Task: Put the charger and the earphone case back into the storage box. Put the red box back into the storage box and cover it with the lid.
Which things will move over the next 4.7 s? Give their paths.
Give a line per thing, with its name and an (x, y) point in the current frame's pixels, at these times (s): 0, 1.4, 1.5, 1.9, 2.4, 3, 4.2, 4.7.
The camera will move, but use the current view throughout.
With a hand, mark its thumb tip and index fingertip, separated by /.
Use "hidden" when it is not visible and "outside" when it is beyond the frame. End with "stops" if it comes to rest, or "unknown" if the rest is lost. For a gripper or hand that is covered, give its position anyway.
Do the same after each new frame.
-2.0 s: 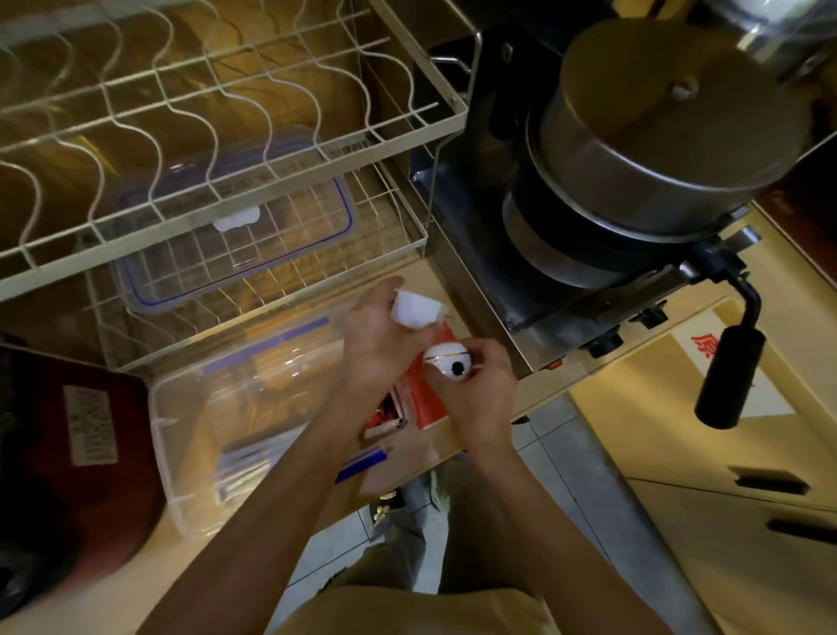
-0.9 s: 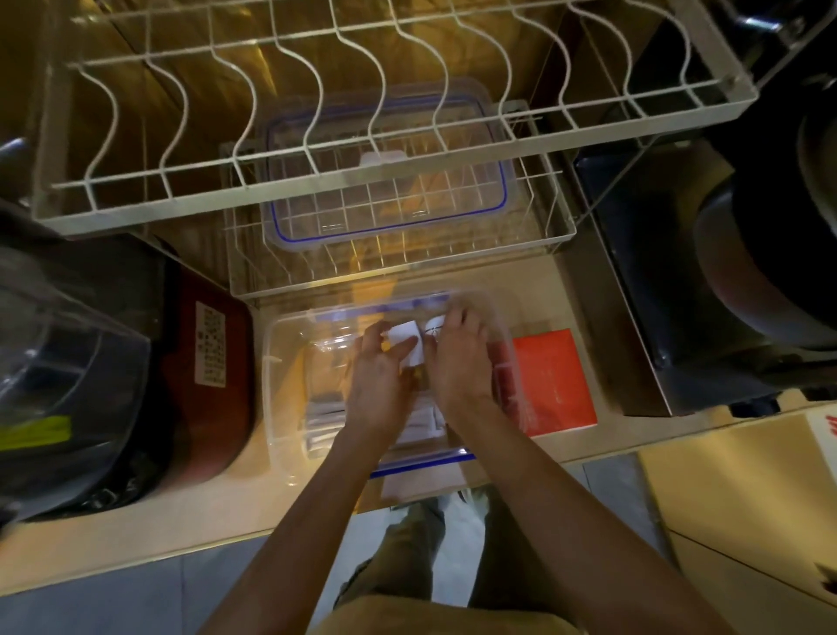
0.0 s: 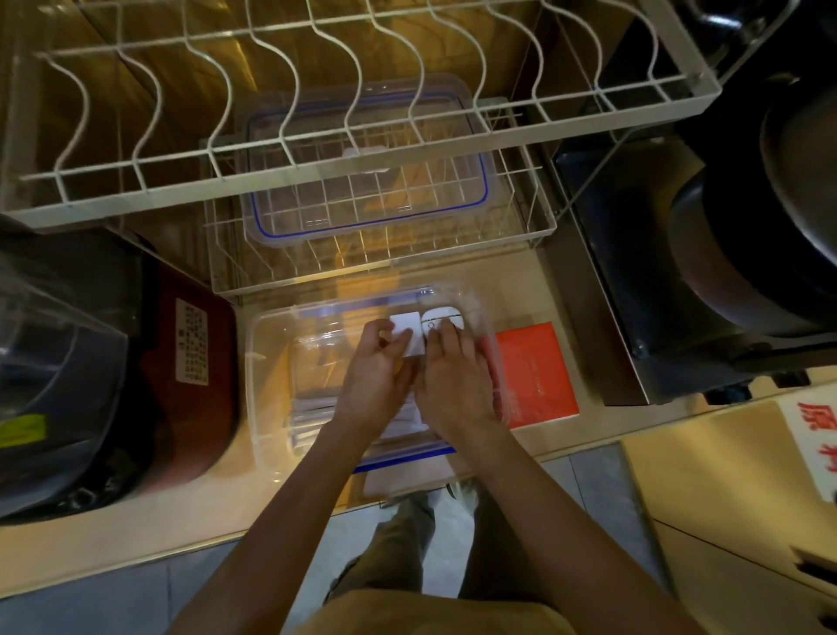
flat red box: (530, 376) (559, 365) (572, 359) (486, 317) (332, 363) (330, 365) (330, 368) (336, 373)
left hand: (406, 350)/(408, 327) (545, 336)/(546, 310) (548, 321)/(555, 289) (443, 308)/(422, 259) (320, 379)/(272, 345) (331, 399)/(287, 355) (353, 362)/(332, 337) (319, 339)/(308, 318)
right hand: (420, 359)/(433, 316) (577, 406)/(566, 405) (601, 390)/(585, 384) (544, 339)/(535, 304) (381, 361)/(365, 334) (377, 356)/(361, 359) (457, 203)/(448, 212) (472, 216)/(460, 208)

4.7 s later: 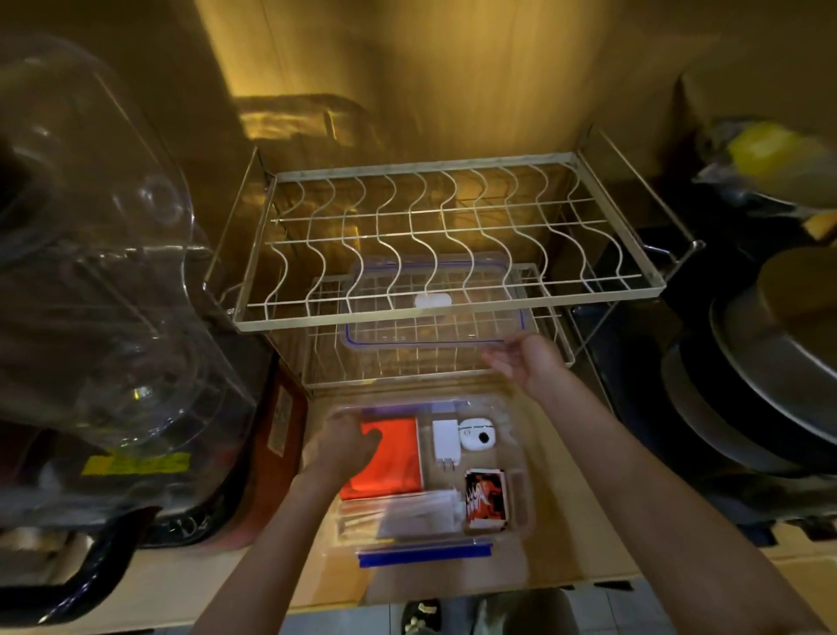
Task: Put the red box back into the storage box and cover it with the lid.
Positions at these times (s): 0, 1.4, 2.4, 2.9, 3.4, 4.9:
clear lid with blue rim: (435, 304) (442, 467) (420, 464) (432, 474) stops
left hand: (375, 430)/(367, 413) (326, 441)/(349, 430) (331, 439)/(315, 432) (342, 446)/(330, 443) (342, 445)/(329, 442) (343, 440)/(330, 435)
right hand: (504, 346)/(494, 339) (568, 403)/(534, 395) (501, 420)/(494, 400) (411, 416)/(423, 397) (395, 420)/(420, 395) (431, 569)/(435, 487)

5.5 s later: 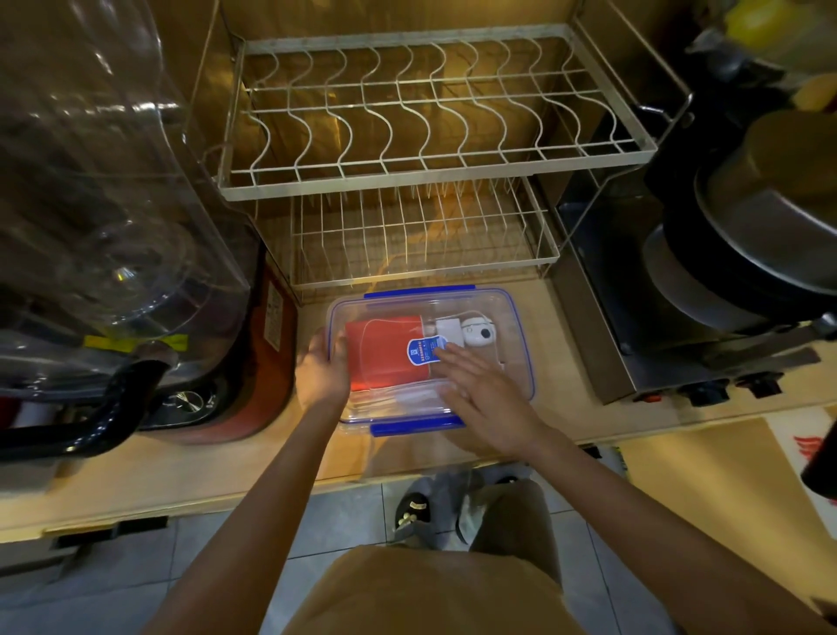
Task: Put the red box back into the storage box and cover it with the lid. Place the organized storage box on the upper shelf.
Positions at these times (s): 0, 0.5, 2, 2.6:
white charger: (449, 331) (449, 331) (494, 46) (441, 46)
white earphone case: (479, 331) (479, 331) (559, 44) (492, 44)
flat red box: (386, 351) (386, 351) (368, 29) (348, 30)
clear lid with blue rim: (428, 355) (428, 356) outside outside
clear storage box with blue latches: (428, 365) (429, 369) (476, 85) (412, 60)
left hand: (340, 328)/(324, 333) (350, 343)/(325, 338) outside outside
right hand: (437, 385)/(426, 357) (479, 351)/(504, 344) outside/(632, 12) (552, 2)/(555, 3)

